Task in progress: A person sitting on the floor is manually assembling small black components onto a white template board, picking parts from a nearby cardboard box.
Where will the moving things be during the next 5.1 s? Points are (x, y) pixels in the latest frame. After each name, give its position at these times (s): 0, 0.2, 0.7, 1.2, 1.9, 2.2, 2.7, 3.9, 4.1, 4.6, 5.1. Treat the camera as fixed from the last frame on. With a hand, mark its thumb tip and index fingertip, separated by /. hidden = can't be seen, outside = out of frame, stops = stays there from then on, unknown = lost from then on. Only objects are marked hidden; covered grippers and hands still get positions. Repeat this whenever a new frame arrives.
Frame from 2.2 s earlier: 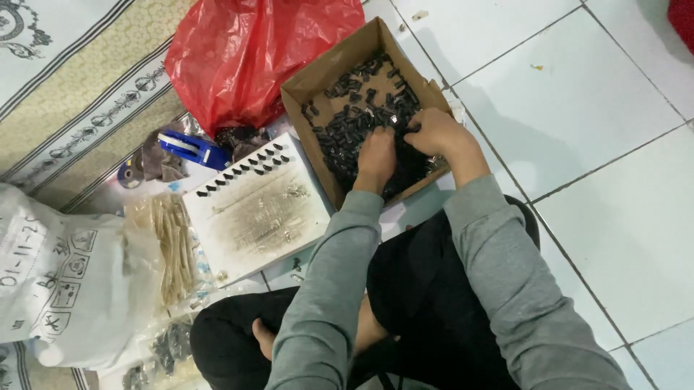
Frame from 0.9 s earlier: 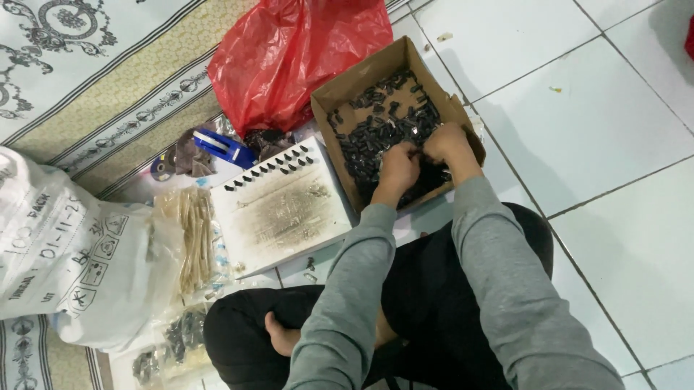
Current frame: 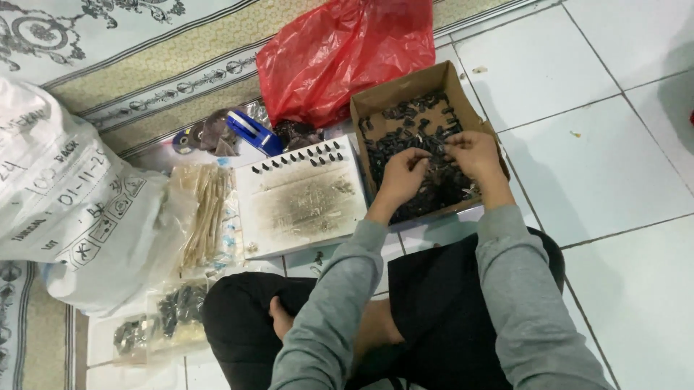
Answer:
small black plastic component: (427, 159) (386, 164) (321, 201) (328, 203) (328, 204) (328, 197) (302, 195) (298, 168) (301, 157) stops
left hand: (423, 160)/(428, 156) (381, 167)/(385, 160) (306, 208)/(311, 202) (308, 209)/(310, 203) (313, 209)/(316, 202) (312, 205)/(315, 198) (285, 196)/(280, 178) (286, 183)/(282, 167) (294, 185)/(294, 180) (381, 190)/(382, 190) (413, 167)/(415, 167)
right hand: (449, 149)/(450, 143) (427, 152)/(428, 144) (324, 200)/(323, 193) (320, 206)/(320, 202) (322, 210)/(319, 205) (315, 210)/(314, 196) (293, 176)/(290, 167) (293, 162)/(290, 152) (329, 154)/(330, 142) (444, 174)/(447, 162) (445, 166)/(440, 159)

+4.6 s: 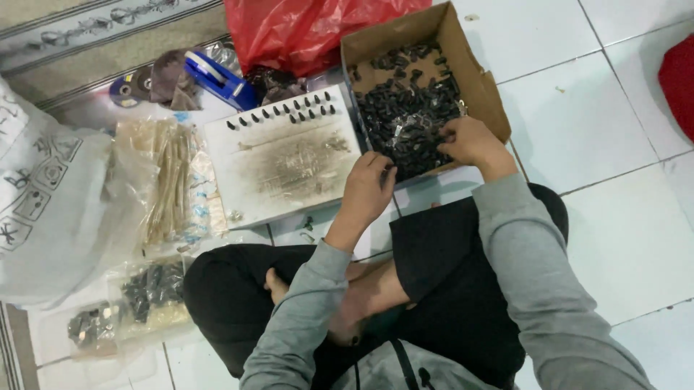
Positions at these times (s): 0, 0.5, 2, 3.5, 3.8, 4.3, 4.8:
left hand: (393, 167)/(392, 166) (409, 142)/(410, 142) (435, 118)/(433, 118) (315, 188)/(324, 185) (304, 192)/(307, 183) (311, 191)/(311, 182) (315, 192)/(315, 184)
right hand: (444, 149)/(444, 137) (442, 141)/(434, 133) (444, 120)/(443, 117) (394, 136)/(393, 137) (340, 168)/(338, 168) (326, 182)/(325, 182) (323, 188)/(322, 190)

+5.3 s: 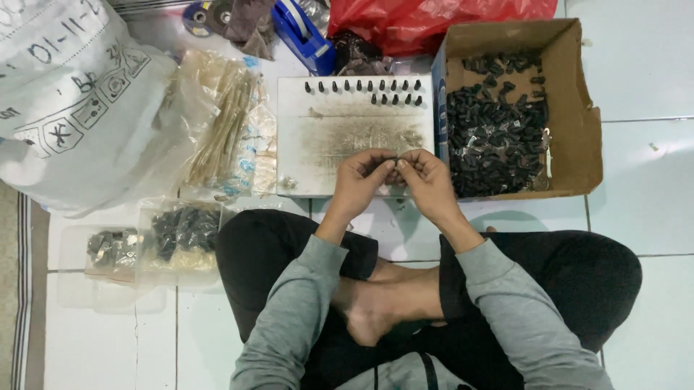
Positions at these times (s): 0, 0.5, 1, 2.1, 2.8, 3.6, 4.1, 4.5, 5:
small black plastic component: (395, 160) (393, 160) (391, 161) (352, 117) (352, 103) (358, 106) stops
left hand: (392, 164)/(395, 156) (392, 167)/(394, 156) (392, 165)/(395, 154) (359, 121)/(355, 111) (359, 110)/(355, 97) (448, 161)/(453, 140) (485, 131)/(485, 120) (487, 119)/(488, 114) (494, 135)/(496, 129)
right hand: (401, 162)/(396, 162) (401, 159)/(396, 160) (399, 163)/(395, 162) (400, 155)/(398, 151) (400, 154)/(396, 147) (440, 161)/(440, 154) (506, 170)/(509, 168) (511, 158)/(514, 155) (518, 148)/(517, 141)

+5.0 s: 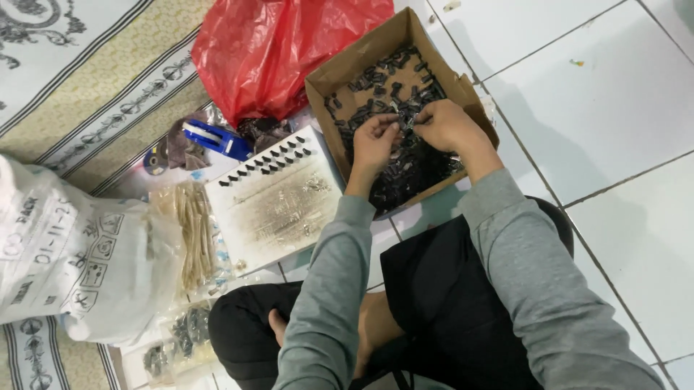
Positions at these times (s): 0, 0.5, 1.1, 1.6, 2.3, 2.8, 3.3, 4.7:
small black plastic component: hidden hidden hidden (346, 183) (281, 212) (290, 209) (299, 209) (250, 200)
left hand: (395, 126)/(397, 118) (400, 132)/(398, 125) (385, 148)/(386, 145) (342, 193)/(345, 183) (272, 221)/(277, 213) (285, 217)/(288, 209) (293, 216)/(295, 208) (248, 205)/(244, 196)
right hand: (416, 129)/(419, 121) (413, 124)/(417, 131) (420, 116)/(429, 115) (399, 127)/(404, 124) (295, 208)/(294, 210) (285, 210)/(287, 214) (299, 211)/(298, 214) (294, 213)/(291, 211)

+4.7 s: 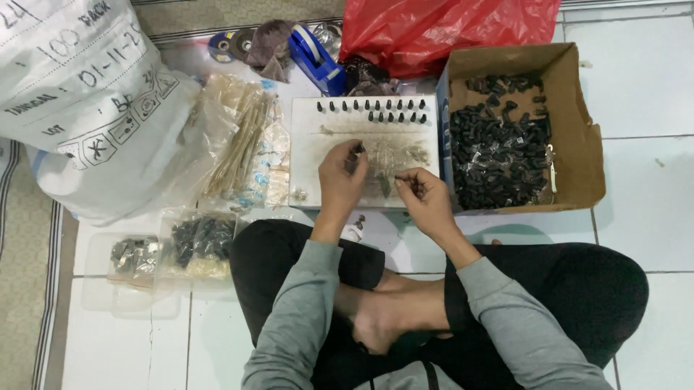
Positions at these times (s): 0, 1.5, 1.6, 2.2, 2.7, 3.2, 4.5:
small black plastic component: (359, 149) (352, 120) stops
left hand: (363, 154)/(360, 144) (375, 146)/(368, 134) (391, 167)/(386, 153) (485, 169)/(488, 155) (497, 148)/(500, 133) (493, 163)/(498, 157) (510, 161)/(511, 163)
right hand: (399, 183)/(396, 180) (397, 188)/(396, 183) (399, 187)/(396, 184) (534, 180)/(535, 179) (535, 183)/(529, 177) (534, 176)/(529, 170) (533, 158)/(529, 154)

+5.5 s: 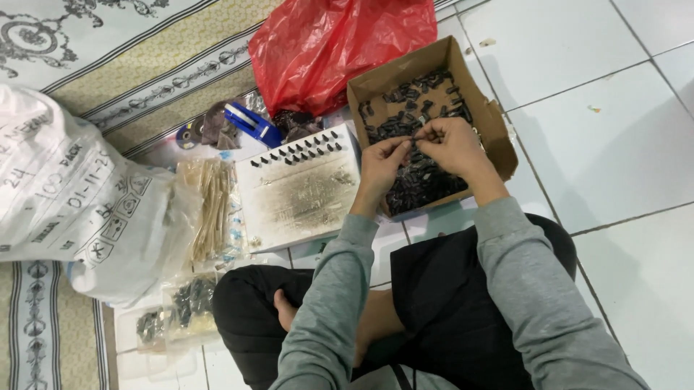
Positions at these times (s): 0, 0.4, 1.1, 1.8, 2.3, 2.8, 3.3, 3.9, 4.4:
small black plastic component: (411, 140) (413, 145) (414, 140) (326, 172) (259, 163) (264, 158) (265, 158) stops
left hand: (406, 144)/(409, 139) (409, 149)/(411, 145) (409, 143)/(411, 140) (320, 178)/(318, 169) (255, 169)/(252, 162) (261, 164)/(258, 158) (263, 164)/(260, 157) (360, 171)/(359, 158) (423, 134)/(428, 119)
right hand: (420, 146)/(419, 141) (420, 150)/(420, 144) (421, 143)/(420, 142) (338, 181)/(338, 172) (317, 199)/(315, 194) (317, 198)/(314, 192) (319, 199)/(315, 195) (405, 144)/(411, 135) (458, 128)/(459, 123)

